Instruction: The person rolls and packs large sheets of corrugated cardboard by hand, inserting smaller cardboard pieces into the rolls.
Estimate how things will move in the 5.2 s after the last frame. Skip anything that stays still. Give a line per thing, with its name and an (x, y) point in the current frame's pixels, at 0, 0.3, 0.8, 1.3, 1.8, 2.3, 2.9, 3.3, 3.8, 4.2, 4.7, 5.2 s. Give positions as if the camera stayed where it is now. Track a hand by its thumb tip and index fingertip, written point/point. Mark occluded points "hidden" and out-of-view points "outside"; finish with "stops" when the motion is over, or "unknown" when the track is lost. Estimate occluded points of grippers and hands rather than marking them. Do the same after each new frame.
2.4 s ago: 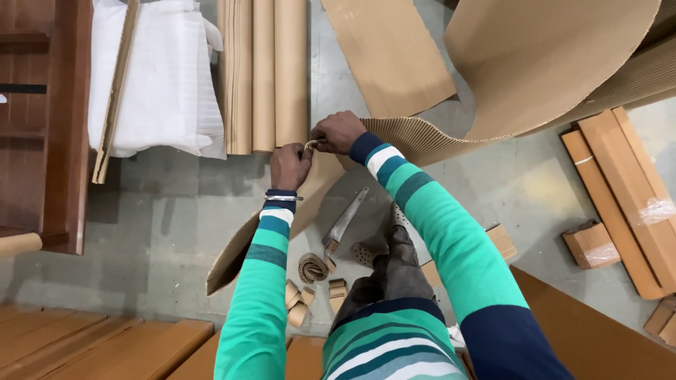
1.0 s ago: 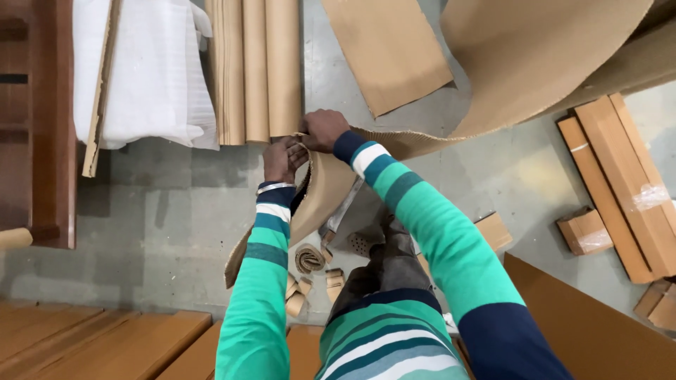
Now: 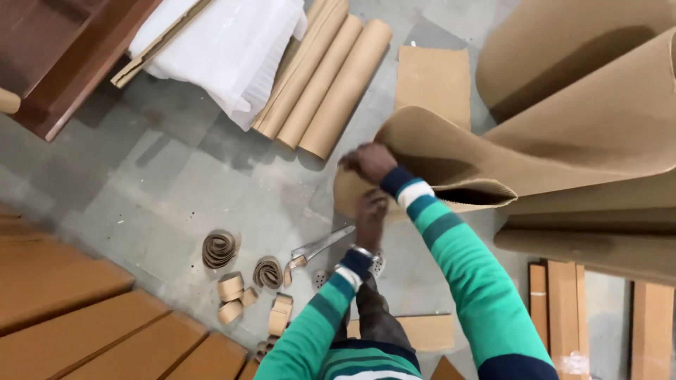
long corrugated cardboard sheet: (444, 158) (434, 145) (427, 148) (334, 197) (320, 203) (362, 197) (286, 220) (318, 207) (317, 192) (327, 193) (339, 193) (338, 195)
left hand: (380, 204)/(381, 198) (343, 181)/(339, 172) (328, 188)/(328, 183) (265, 205)/(263, 202) (253, 219)/(249, 212) (257, 220)/(258, 214) (244, 225)/(245, 220) (250, 219)/(247, 215) (243, 217)/(239, 211) (309, 197)/(287, 158) (316, 182)/(316, 183) (271, 205)/(268, 205)
right hand: (348, 165)/(341, 161) (347, 182)/(341, 177) (340, 187)/(342, 179) (339, 177)/(345, 169) (329, 181)/(334, 174) (291, 218)/(265, 195) (297, 209)/(299, 208) (340, 178)/(345, 173) (337, 173)/(335, 170) (329, 176)/(330, 174) (355, 182)/(358, 179) (393, 174)/(395, 166)

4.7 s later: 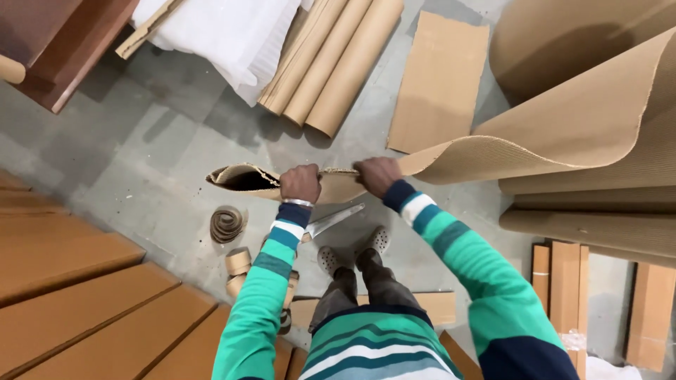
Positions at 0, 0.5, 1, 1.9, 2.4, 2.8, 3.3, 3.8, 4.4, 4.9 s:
long corrugated cardboard sheet: (338, 187) (338, 189) (375, 174) (318, 201) (328, 194) (326, 193) (324, 190) (319, 191) (352, 189) (370, 204)
left hand: (315, 175)/(315, 176) (269, 198)/(265, 198) (271, 204)/(266, 205) (253, 209)/(251, 204) (248, 211)/(246, 207) (245, 211)/(241, 208) (241, 214)/(234, 213) (238, 212)/(229, 215) (330, 205)/(312, 168) (368, 185)/(368, 182)
right hand: (355, 176)/(358, 173) (394, 168)/(396, 160) (322, 225)/(289, 178) (340, 186)/(344, 184) (385, 170)/(389, 164) (381, 162)/(385, 157) (374, 159)/(378, 155) (371, 161)/(377, 157) (377, 175)/(379, 170) (386, 185)/(390, 176)

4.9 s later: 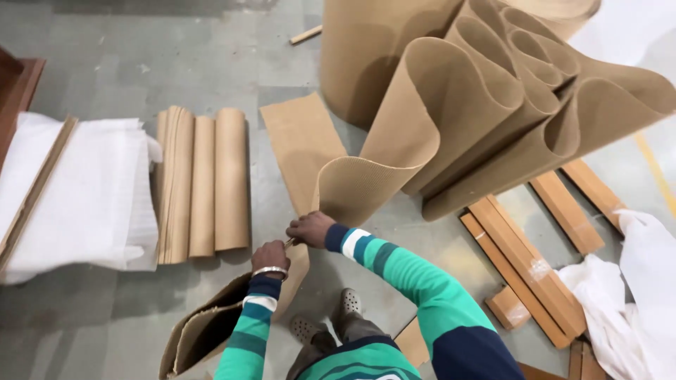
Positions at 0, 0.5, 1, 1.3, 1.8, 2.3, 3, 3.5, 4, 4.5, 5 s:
long corrugated cardboard sheet: (294, 269) (294, 278) (294, 273) (296, 272) (301, 269) (297, 279) (275, 221) (287, 310) (267, 317) (267, 318) (281, 285)
left hand: (282, 255)/(282, 252) (285, 251)/(279, 251) (280, 246)/(275, 247) (273, 245)/(269, 255) (264, 233)/(265, 238) (257, 235)/(266, 234) (251, 279)/(241, 276) (230, 328)/(223, 321) (212, 369)/(208, 358) (197, 355)/(192, 349) (201, 348)/(197, 345)
right hand: (294, 245)/(292, 235) (290, 250)/(288, 240) (283, 239)/(283, 234) (278, 239)/(283, 231) (272, 233)/(278, 227) (271, 249)/(278, 237) (249, 279)/(236, 288) (234, 278)/(225, 264) (293, 270)/(284, 269) (283, 301)/(263, 284) (211, 335)/(206, 332)

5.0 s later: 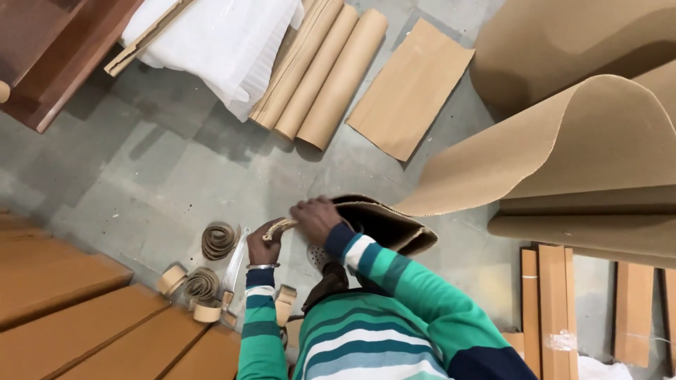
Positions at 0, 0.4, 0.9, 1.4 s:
long corrugated cardboard sheet: (375, 222) (336, 223) (349, 214) (342, 209)
right hand: (300, 222)/(296, 215) (357, 217)/(360, 213) (397, 203)/(403, 196) (387, 202)/(393, 197)

